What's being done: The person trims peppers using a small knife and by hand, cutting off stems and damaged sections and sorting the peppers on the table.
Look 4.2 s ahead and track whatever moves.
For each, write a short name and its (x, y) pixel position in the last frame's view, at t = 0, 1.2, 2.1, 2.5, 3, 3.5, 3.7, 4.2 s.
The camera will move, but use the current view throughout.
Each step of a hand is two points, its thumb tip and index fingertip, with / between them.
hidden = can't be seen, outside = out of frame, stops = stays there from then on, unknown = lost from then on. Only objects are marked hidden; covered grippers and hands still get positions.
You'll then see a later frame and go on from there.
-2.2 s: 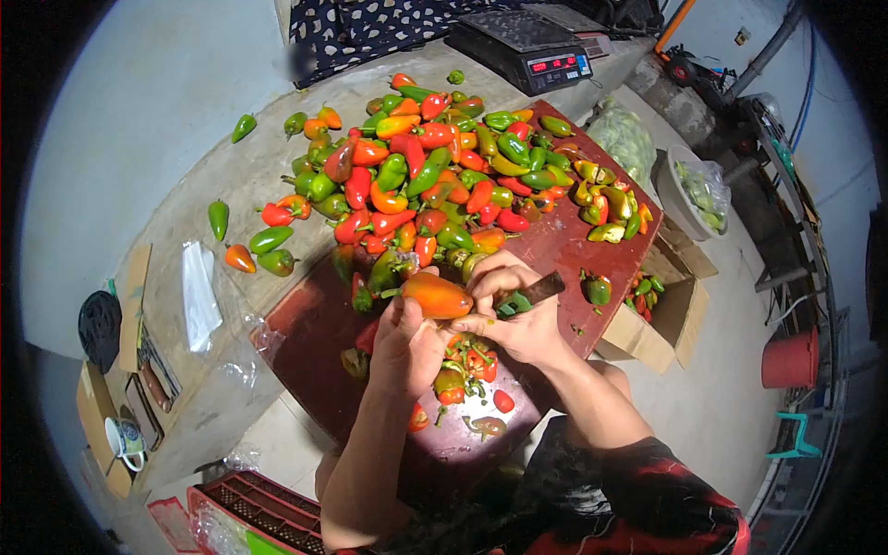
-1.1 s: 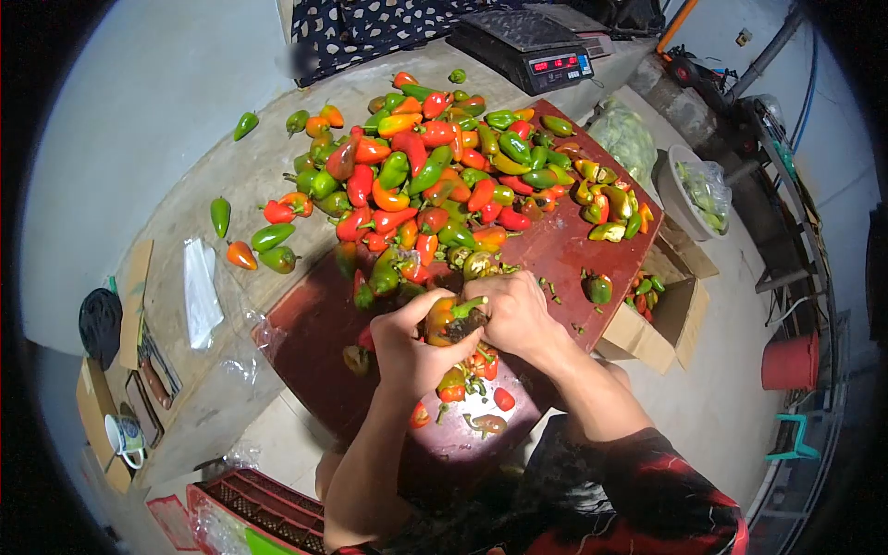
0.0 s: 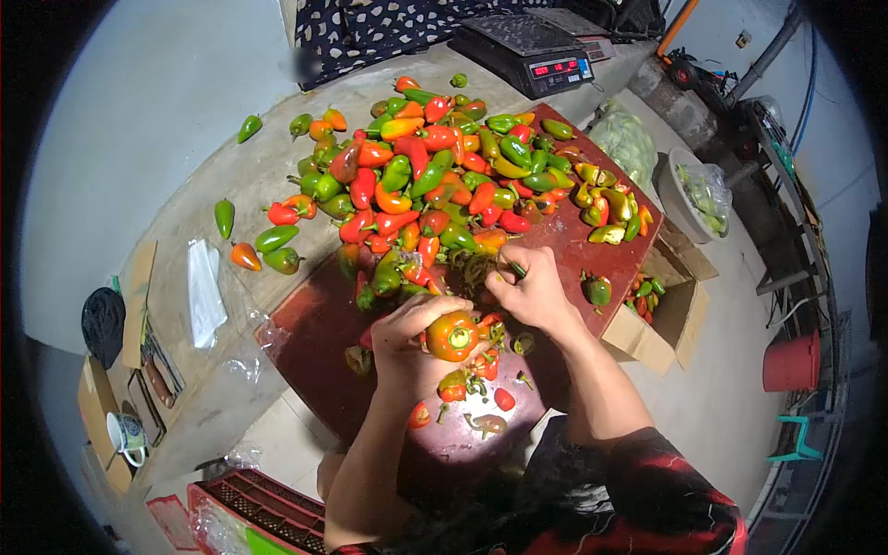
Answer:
small knife with green handle: (511, 268) (688, 236) (560, 183) (526, 267) (482, 283) (479, 284) (480, 285) (472, 285)
orange pepper with green shoulder: (452, 336) (668, 230) hidden hidden hidden hidden hidden hidden
smooth green pepper: (540, 182) (540, 182) (545, 181) (492, 254) (450, 295) stops
left hand: (482, 342)/(460, 309) (457, 333)/(446, 283) (449, 326)/(439, 288) (460, 314)/(436, 263) (460, 307)/(453, 271) (467, 306)/(453, 271) (465, 304)/(451, 275) (453, 309)/(453, 275)
right hand: (493, 275)/(508, 277) (667, 233)/(678, 227) (541, 192)/(552, 166) (517, 233)/(494, 265) (470, 301)/(451, 293) (459, 307)/(450, 299) (458, 302)/(445, 297) (459, 299)/(449, 302)

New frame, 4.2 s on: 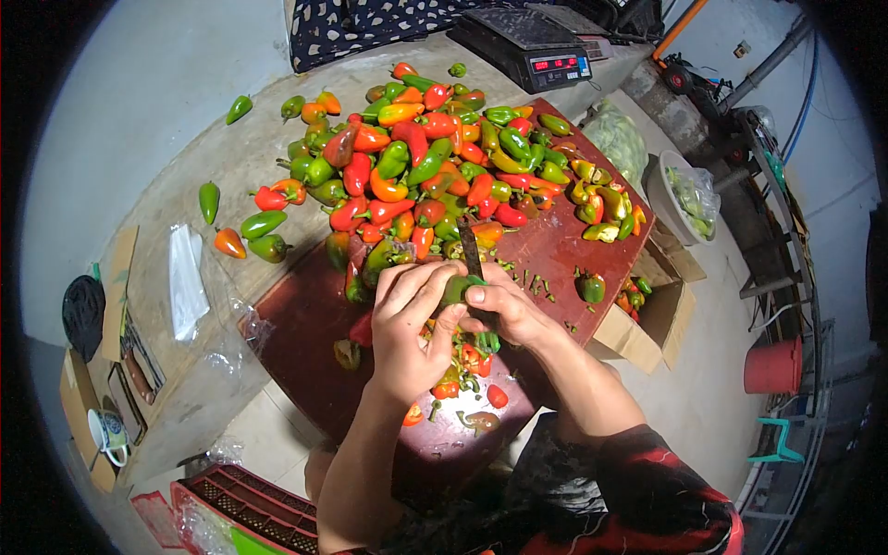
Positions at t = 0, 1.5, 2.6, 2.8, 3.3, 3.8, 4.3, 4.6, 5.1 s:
small knife with green handle: (476, 279) (485, 281) (514, 252) (475, 283) (476, 298) (492, 278) (506, 260) (522, 266) (531, 296)
smooth green pepper: (455, 291) (474, 303) (446, 272) (438, 280) (453, 294) (478, 303) (430, 276) (457, 283) (466, 292)
left hand: (455, 304)/(457, 268) (458, 317)/(476, 283) (440, 297)/(422, 254) (440, 296)/(421, 256) (463, 311)/(446, 269) (468, 320)/(459, 279) (420, 291)/(395, 247) (445, 303)/(427, 258) (448, 311)/(439, 273)
right hand: (464, 294)/(450, 297) (487, 314)/(448, 286) (475, 283)/(471, 260) (459, 293)/(476, 281) (467, 296)/(484, 291) (499, 251)/(504, 249) (482, 267)/(494, 265) (463, 300)/(461, 257) (466, 317)/(464, 279)

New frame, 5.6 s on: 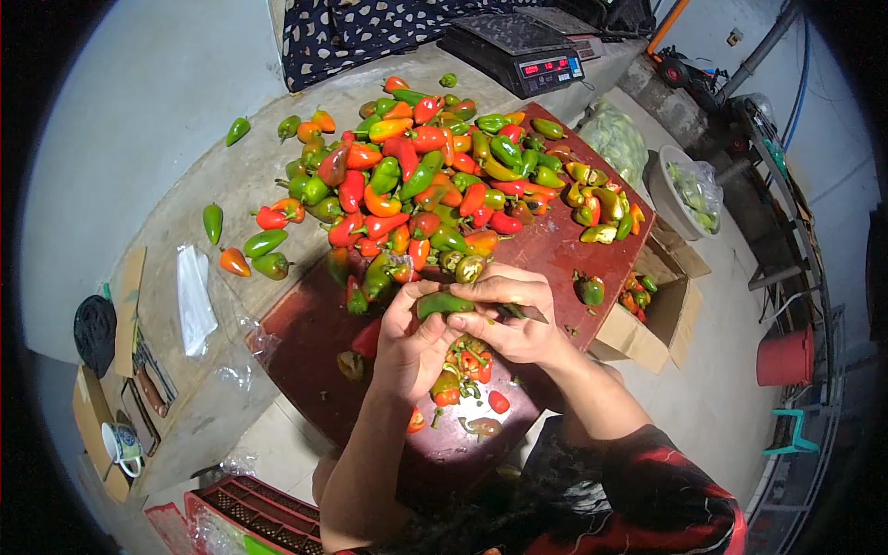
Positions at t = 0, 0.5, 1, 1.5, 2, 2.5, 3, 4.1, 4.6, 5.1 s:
small knife with green handle: (516, 312) (511, 310) (507, 309) (511, 303) (513, 299) (529, 294) (463, 297) (517, 255) (508, 267) (633, 178)
smooth green pepper: (444, 304) (442, 305) (437, 305) (436, 305) (436, 303) (446, 299) (445, 279) (434, 294) (457, 289) (614, 192)
left hand: (437, 317)/(433, 285) (438, 316)/(432, 288) (440, 318)/(425, 293) (439, 320)/(424, 292) (441, 324)/(414, 294) (435, 322)/(419, 288) (439, 317)/(422, 306) (432, 325)/(407, 317) (451, 323)/(433, 317) (452, 325)/(446, 306)
right hand: (455, 322)/(453, 289) (453, 315)/(451, 284) (449, 312)/(445, 279) (447, 311)/(450, 284) (446, 311)/(451, 279) (465, 308)/(463, 277) (458, 301)/(474, 291) (468, 280)/(486, 283) (461, 307)/(462, 274) (609, 184)/(619, 191)

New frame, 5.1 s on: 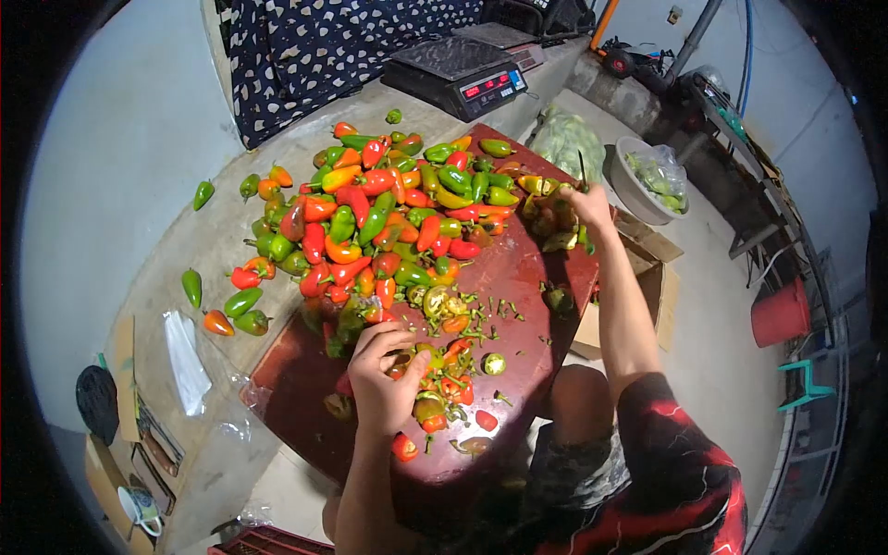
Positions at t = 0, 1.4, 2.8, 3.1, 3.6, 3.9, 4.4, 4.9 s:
small knife with green handle: (583, 180) (513, 223) (436, 304) (448, 286) (414, 333) (417, 335) (420, 343) (466, 275)
yellow-green pepper: (501, 197) (450, 244) (422, 353) (412, 344) (382, 334) (386, 335) (397, 341) (398, 360)
left hand: (421, 356)/(413, 339) (417, 346)/(404, 327) (402, 340)/(397, 325) (416, 352)/(410, 326) (397, 345)/(377, 313) (401, 350)/(383, 316) (414, 362)/(387, 322) (390, 384)/(386, 329)
right hand: (559, 192)/(571, 196) (484, 231)/(486, 217) (408, 328)/(437, 347) (417, 301)/(438, 318) (420, 331)/(426, 327) (421, 328)/(430, 324) (431, 323)/(435, 322) (441, 287)/(461, 289)

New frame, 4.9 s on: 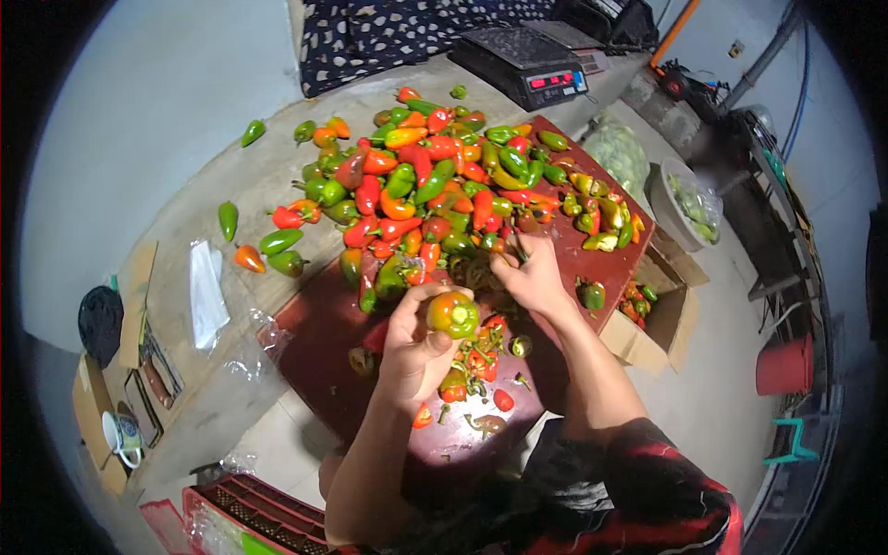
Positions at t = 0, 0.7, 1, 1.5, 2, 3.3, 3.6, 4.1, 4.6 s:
small knife with green handle: (519, 251) (508, 266) (503, 271) (497, 260) (671, 227) (490, 272) (495, 269) (479, 291) (471, 309)
yellow-green pepper: (452, 315) (461, 285) (470, 281) (465, 292) (646, 239) hidden hidden hidden hidden
glossy creased green pepper: (513, 161) (513, 161) (513, 161) (513, 161) (513, 161) (449, 276) (429, 280) (434, 296) (448, 304)
left hand: (442, 337)/(442, 285) (448, 296)/(455, 266) (445, 297)/(450, 267) (457, 303)/(468, 268) (453, 300)/(455, 282) (448, 287)/(445, 268) (426, 279)/(439, 266) (441, 296)/(453, 281) (479, 310)/(462, 285)
right hand: (493, 258)/(512, 263) (476, 294)/(458, 263) (489, 248)/(478, 277) (471, 266)/(480, 286) (654, 229)/(655, 236) (447, 315)/(457, 252) (473, 295)/(486, 275) (475, 297)/(489, 285) (473, 302)/(483, 298)

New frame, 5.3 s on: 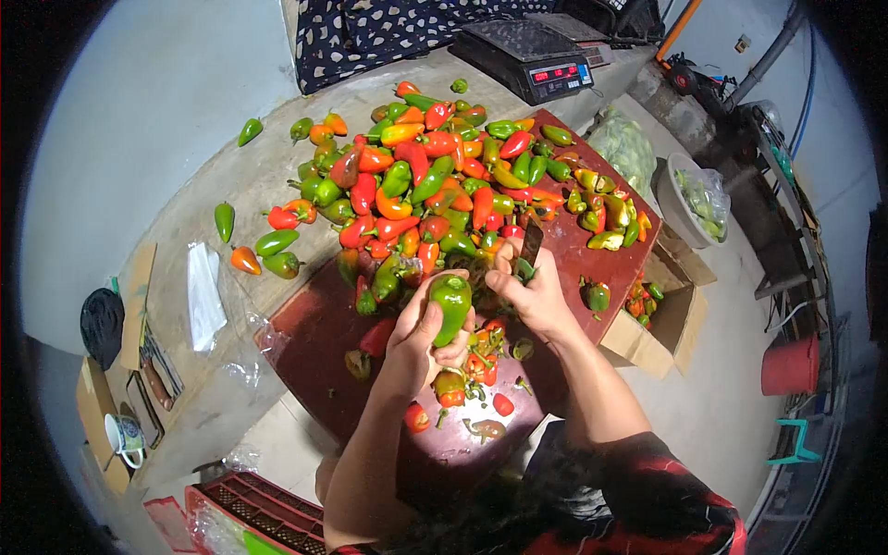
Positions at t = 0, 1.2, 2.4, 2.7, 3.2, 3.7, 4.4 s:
small knife with green handle: (527, 258) (503, 276) (516, 264) (660, 224) (591, 216) (550, 237) (471, 277)
glossy creased green pepper: (448, 305) (452, 283) (473, 276) (639, 218) hidden hidden hidden
tapered red pepper: (481, 208) (481, 208) (481, 208) (481, 208) (481, 208) (496, 197) (425, 289)
left hand: (433, 297)/(460, 275) (436, 293)/(453, 280) (428, 284)/(450, 288) (425, 288)/(438, 282) (431, 297)/(439, 290) (433, 299)/(439, 291) (440, 291)/(438, 282)
right hand: (486, 275)/(512, 278) (479, 258)/(473, 276) (473, 288)/(476, 259) (627, 220)/(649, 211) (574, 221)/(586, 203) (496, 206)/(509, 190) (483, 292)/(495, 282)

